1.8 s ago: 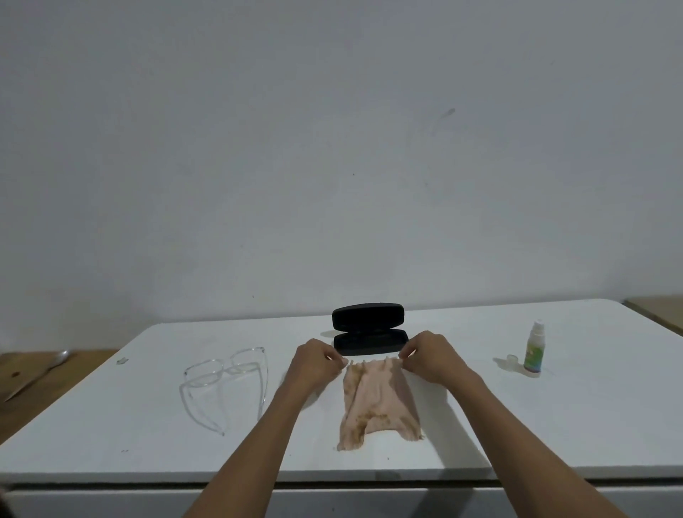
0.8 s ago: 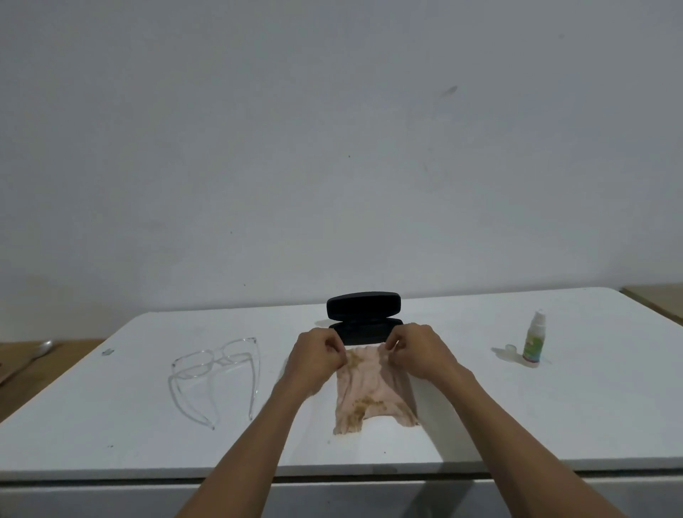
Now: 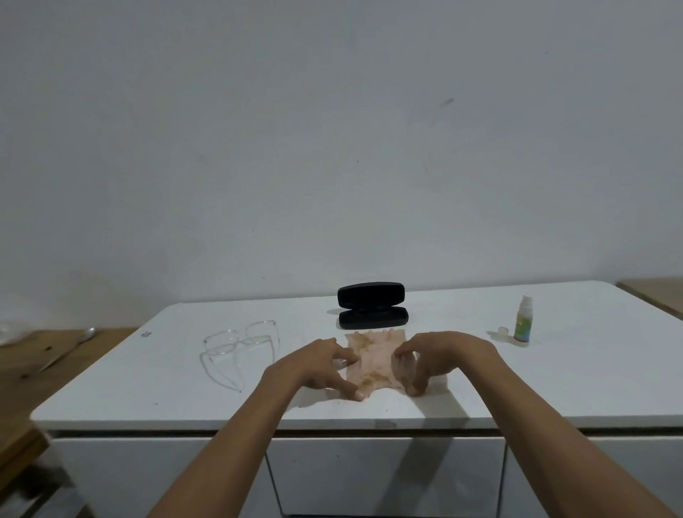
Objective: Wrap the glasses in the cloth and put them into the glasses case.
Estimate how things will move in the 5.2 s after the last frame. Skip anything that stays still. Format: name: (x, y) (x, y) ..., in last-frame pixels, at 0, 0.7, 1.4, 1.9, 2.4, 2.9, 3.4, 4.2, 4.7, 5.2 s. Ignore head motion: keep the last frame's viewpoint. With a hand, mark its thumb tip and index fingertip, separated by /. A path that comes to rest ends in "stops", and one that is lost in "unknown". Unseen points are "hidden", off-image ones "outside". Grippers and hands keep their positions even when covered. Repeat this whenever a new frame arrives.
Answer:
clear-framed glasses: (240, 337) (240, 337) (239, 336) (286, 332) (371, 339) (376, 352) stops
left hand: (362, 392)/(357, 353) (326, 344)/(319, 334) (203, 370)/(207, 358) (247, 314)/(251, 311) (336, 321)/(341, 320) (343, 336)/(345, 335) (342, 336)/(344, 338) (346, 336)/(347, 334) (332, 341)/(350, 342) (326, 343)/(340, 339)
right hand: (418, 388)/(401, 361) (356, 355)/(345, 326) (286, 341)/(269, 339) (322, 308)/(319, 307) (414, 316)/(403, 313) (417, 330)/(408, 326) (425, 333)/(416, 327) (413, 326)/(404, 327) (421, 331)/(405, 338) (422, 334)/(408, 332)

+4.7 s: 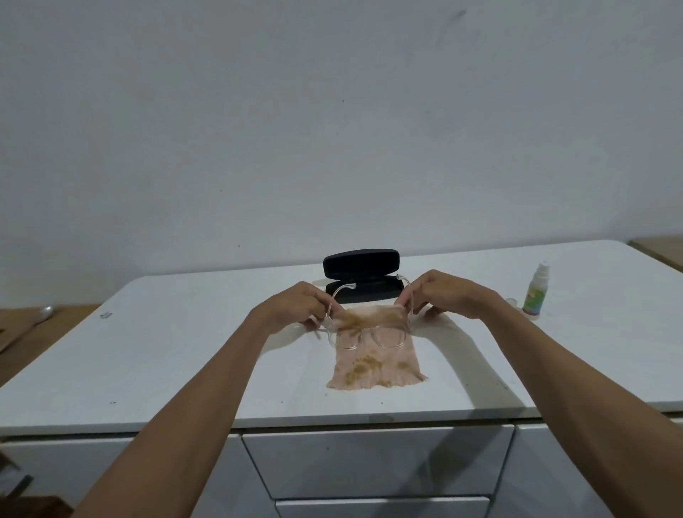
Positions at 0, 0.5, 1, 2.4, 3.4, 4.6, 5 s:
left hand: (318, 321)/(339, 322) (311, 323)/(327, 319) (332, 378)/(337, 368) (335, 331)/(340, 336) (323, 320)/(334, 313) (348, 348)/(351, 322) (348, 351)/(350, 322)
right hand: (419, 306)/(401, 315) (421, 310)/(405, 307) (419, 356)/(412, 353) (407, 319)/(413, 332) (409, 303)/(409, 301) (387, 334)/(382, 318) (384, 343)/(379, 320)

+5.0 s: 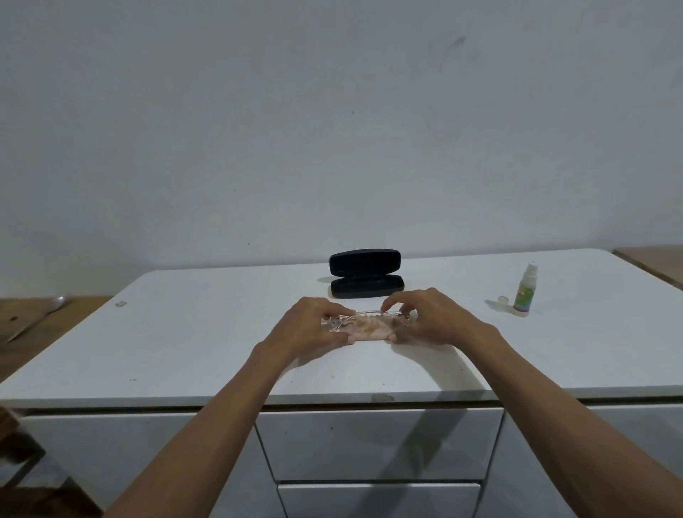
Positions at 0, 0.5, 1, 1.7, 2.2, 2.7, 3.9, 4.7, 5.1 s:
stained peach cloth: (369, 329) (367, 320) (360, 274) (361, 283) (363, 283) (363, 284) (364, 284) (364, 283) hidden
clear-framed glasses: (369, 318) (368, 310) (361, 267) (362, 277) (362, 279) (362, 279) (364, 278) (364, 277) hidden
left hand: (353, 338)/(355, 313) (350, 327)/(356, 304) (345, 281)/(350, 261) (350, 283)/(351, 272) (347, 284)/(351, 277) (345, 286)/(349, 274) (338, 290)/(340, 289) (337, 255)/(335, 270) (337, 286)/(334, 278)
right hand: (386, 332)/(382, 312) (388, 325)/(382, 301) (383, 278)/(375, 262) (374, 278)/(374, 274) (390, 277)/(374, 272) (398, 284)/(375, 275) (402, 285)/(393, 288) (384, 255)/(386, 262) (386, 284)/(387, 275)

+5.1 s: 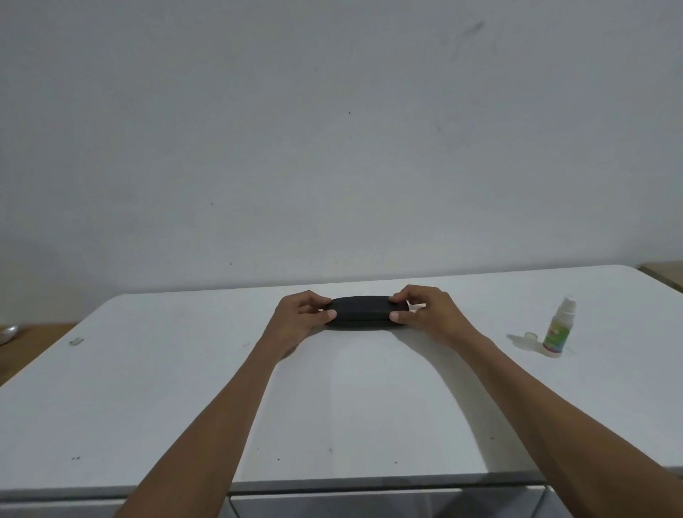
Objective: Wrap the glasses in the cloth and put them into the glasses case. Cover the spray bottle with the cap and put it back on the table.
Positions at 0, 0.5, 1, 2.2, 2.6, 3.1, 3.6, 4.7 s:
black glasses case: (365, 312) (365, 314) (356, 286) stops
small spray bottle with green label: (559, 327) (559, 327) (559, 327) (559, 327) (561, 326) (556, 326) (557, 323) (418, 265)
small clear bottle cap: (530, 339) (530, 339) (530, 339) hidden (533, 337) (569, 295) (566, 298) (419, 248)
left hand: (333, 319)/(330, 309) (344, 333)/(339, 302) (340, 300)/(336, 278) (537, 346)/(532, 316) (532, 350)/(549, 340) (576, 296)/(581, 290) (568, 311)/(576, 294) (407, 308)/(393, 301)
right hand: (391, 316)/(392, 306) (385, 330)/(384, 304) (379, 297)/(377, 273) (564, 290)/(574, 267) (562, 328)/(561, 320) (559, 331)/(559, 320) (559, 329)/(556, 319) (420, 265)/(419, 259)

